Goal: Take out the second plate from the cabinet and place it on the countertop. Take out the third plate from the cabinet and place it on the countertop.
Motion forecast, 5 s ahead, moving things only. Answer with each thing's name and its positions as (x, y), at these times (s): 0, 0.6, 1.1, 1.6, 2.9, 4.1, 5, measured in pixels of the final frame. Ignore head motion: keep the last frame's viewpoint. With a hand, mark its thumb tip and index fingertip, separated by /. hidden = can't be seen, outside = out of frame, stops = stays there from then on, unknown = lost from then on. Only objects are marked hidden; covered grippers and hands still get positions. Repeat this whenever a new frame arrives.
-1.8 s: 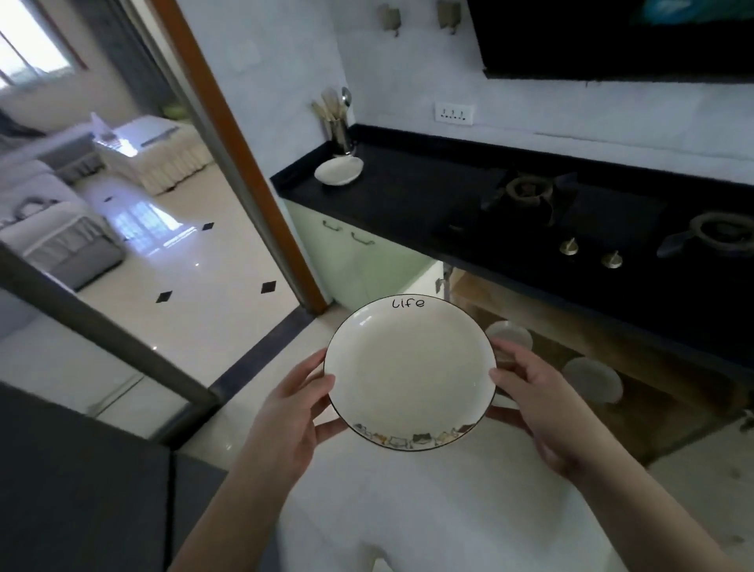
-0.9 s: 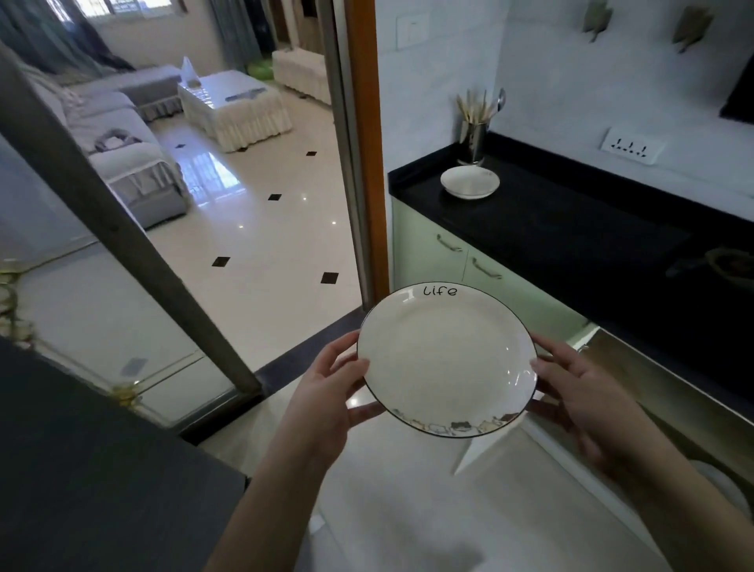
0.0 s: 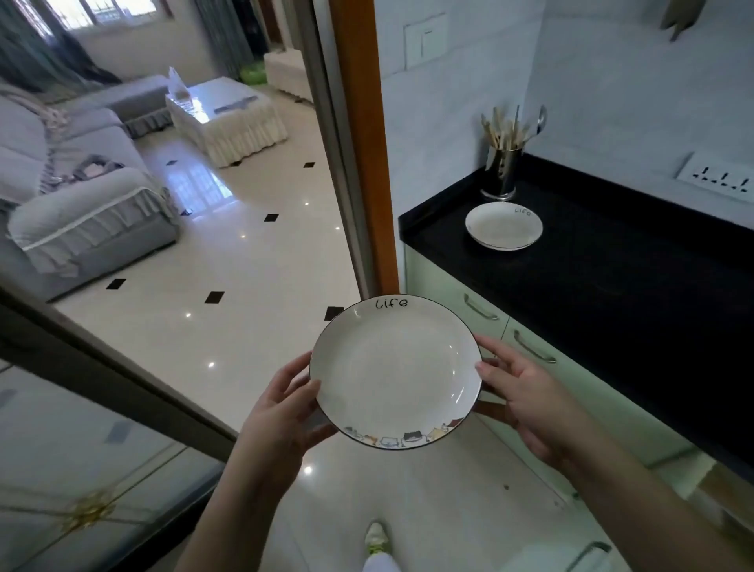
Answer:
white plate with cat pattern: (396, 372) (458, 266) (580, 254) (586, 262) (626, 293) (647, 301) (646, 294)
left hand: (326, 383)/(321, 354) (402, 257)/(410, 241) (527, 240)/(534, 225) (541, 249)/(547, 237) (584, 276)/(587, 262) (597, 277)/(590, 269) (546, 279)/(566, 272)
right hand: (473, 367)/(461, 339) (524, 282)/(526, 261) (643, 275)/(647, 259) (634, 284)/(640, 271) (674, 316)/(686, 309) (708, 325)/(721, 326) (597, 310)/(627, 314)

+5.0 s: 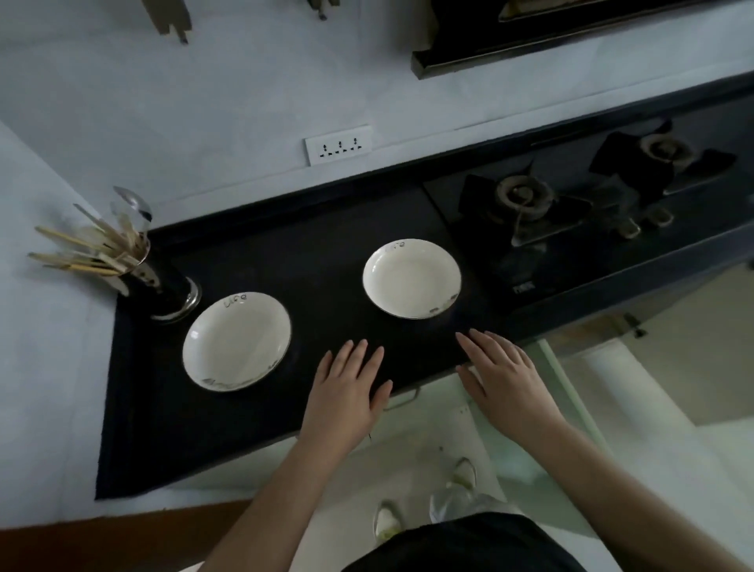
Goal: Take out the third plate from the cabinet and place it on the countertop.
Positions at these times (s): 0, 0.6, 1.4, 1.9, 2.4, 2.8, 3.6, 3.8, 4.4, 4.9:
left hand: (386, 380)/(379, 344) (674, 479)/(659, 419) outside outside outside outside/(750, 381) (709, 361)/(667, 344) (669, 359)/(634, 344) (566, 362)/(541, 354) (505, 351)/(490, 341)
right hand: (461, 366)/(462, 334) outside outside outside outside outside (746, 333)/(711, 311) (704, 334)/(675, 314) (578, 347)/(563, 334) (523, 334)/(512, 323)

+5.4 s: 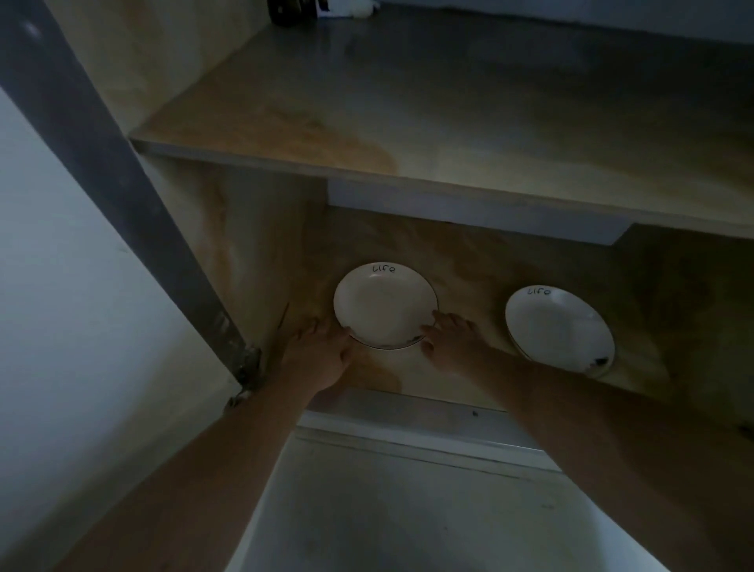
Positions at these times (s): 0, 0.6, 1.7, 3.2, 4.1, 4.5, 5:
white plate with cat pattern: (385, 304) (384, 320) (384, 333) hidden hidden hidden hidden
left hand: (351, 346)/(349, 323) (344, 339)/(351, 335) (324, 311)/(342, 320) unknown
right hand: (422, 341)/(421, 323) (428, 341)/(430, 341) (423, 317)/(419, 320) unknown

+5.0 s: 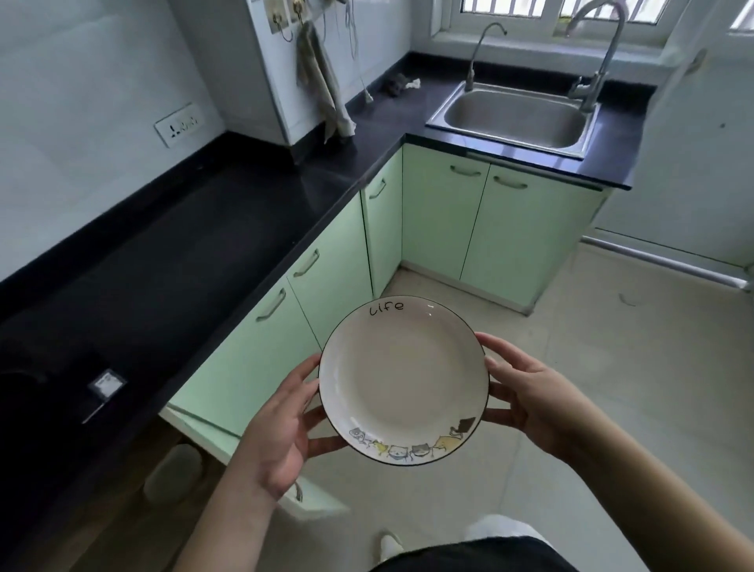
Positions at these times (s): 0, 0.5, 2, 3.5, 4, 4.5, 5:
white plate with cat pattern: (404, 380) (395, 258) (170, 278) (141, 275) (114, 263) stops
left hand: (319, 379)/(328, 354) (333, 269)/(334, 248) (130, 309)/(120, 297) (96, 303)/(92, 303) (72, 289)/(68, 278) (72, 291)/(69, 295) (107, 287)/(82, 286)
right hand: (480, 358)/(468, 337) (444, 233)/(435, 219) (199, 247)/(188, 246) (170, 243)/(167, 244) (146, 236)/(143, 236) (143, 231)/(147, 233) (139, 232)/(135, 229)

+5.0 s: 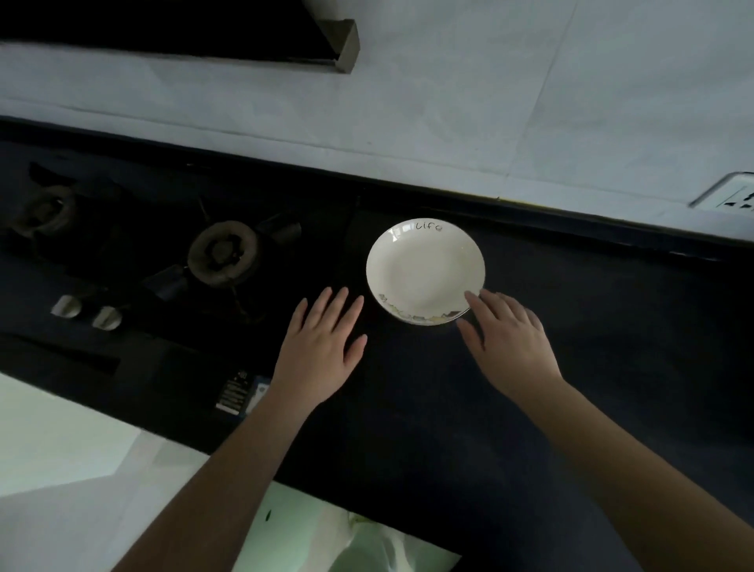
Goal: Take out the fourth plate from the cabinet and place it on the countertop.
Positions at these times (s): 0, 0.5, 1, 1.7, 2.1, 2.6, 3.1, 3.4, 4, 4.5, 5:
left hand: (360, 336)/(354, 299) (278, 430)/(266, 382) outside unknown
right hand: (462, 322)/(472, 295) (365, 401)/(373, 354) outside outside outside outside outside outside outside outside (27, 501)/(77, 464)

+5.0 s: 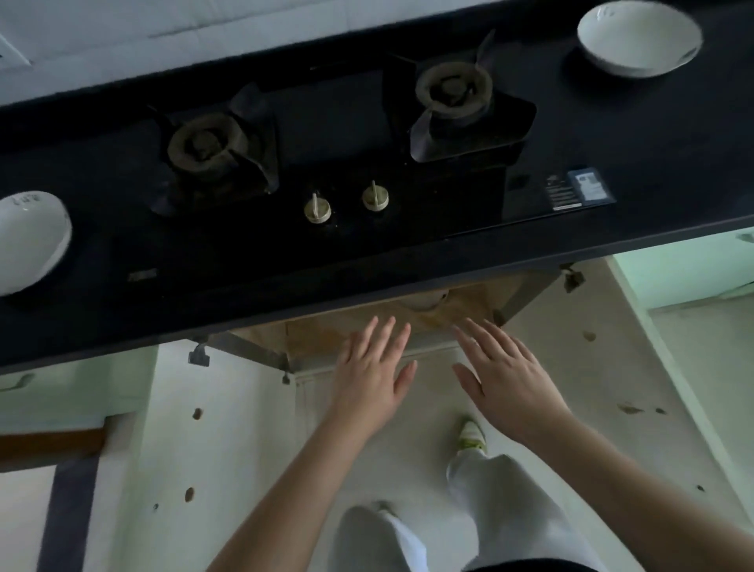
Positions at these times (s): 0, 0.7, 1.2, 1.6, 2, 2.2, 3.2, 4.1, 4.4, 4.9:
white plate with cat pattern: (423, 300) (423, 300) (423, 300) (423, 300) (423, 300) (419, 302) (419, 310) (410, 316) (401, 332) (382, 406)
left hand: (414, 361)/(404, 325) (412, 340)/(407, 320) (410, 321)/(408, 305) (409, 321)/(407, 303) (407, 322)/(407, 305) (405, 324)/(404, 312) (384, 298)/(394, 302) (375, 302)/(387, 306) (367, 323)/(380, 325) (334, 403)/(350, 400)
right hand: (455, 362)/(456, 325) (434, 336)/(434, 320) (428, 316)/(427, 300) (431, 319)/(432, 304) (427, 325)/(428, 308) (423, 331)/(423, 320) (457, 298)/(447, 304) (445, 297)/(429, 308) (425, 316)/(419, 321) (431, 367)/(416, 376)

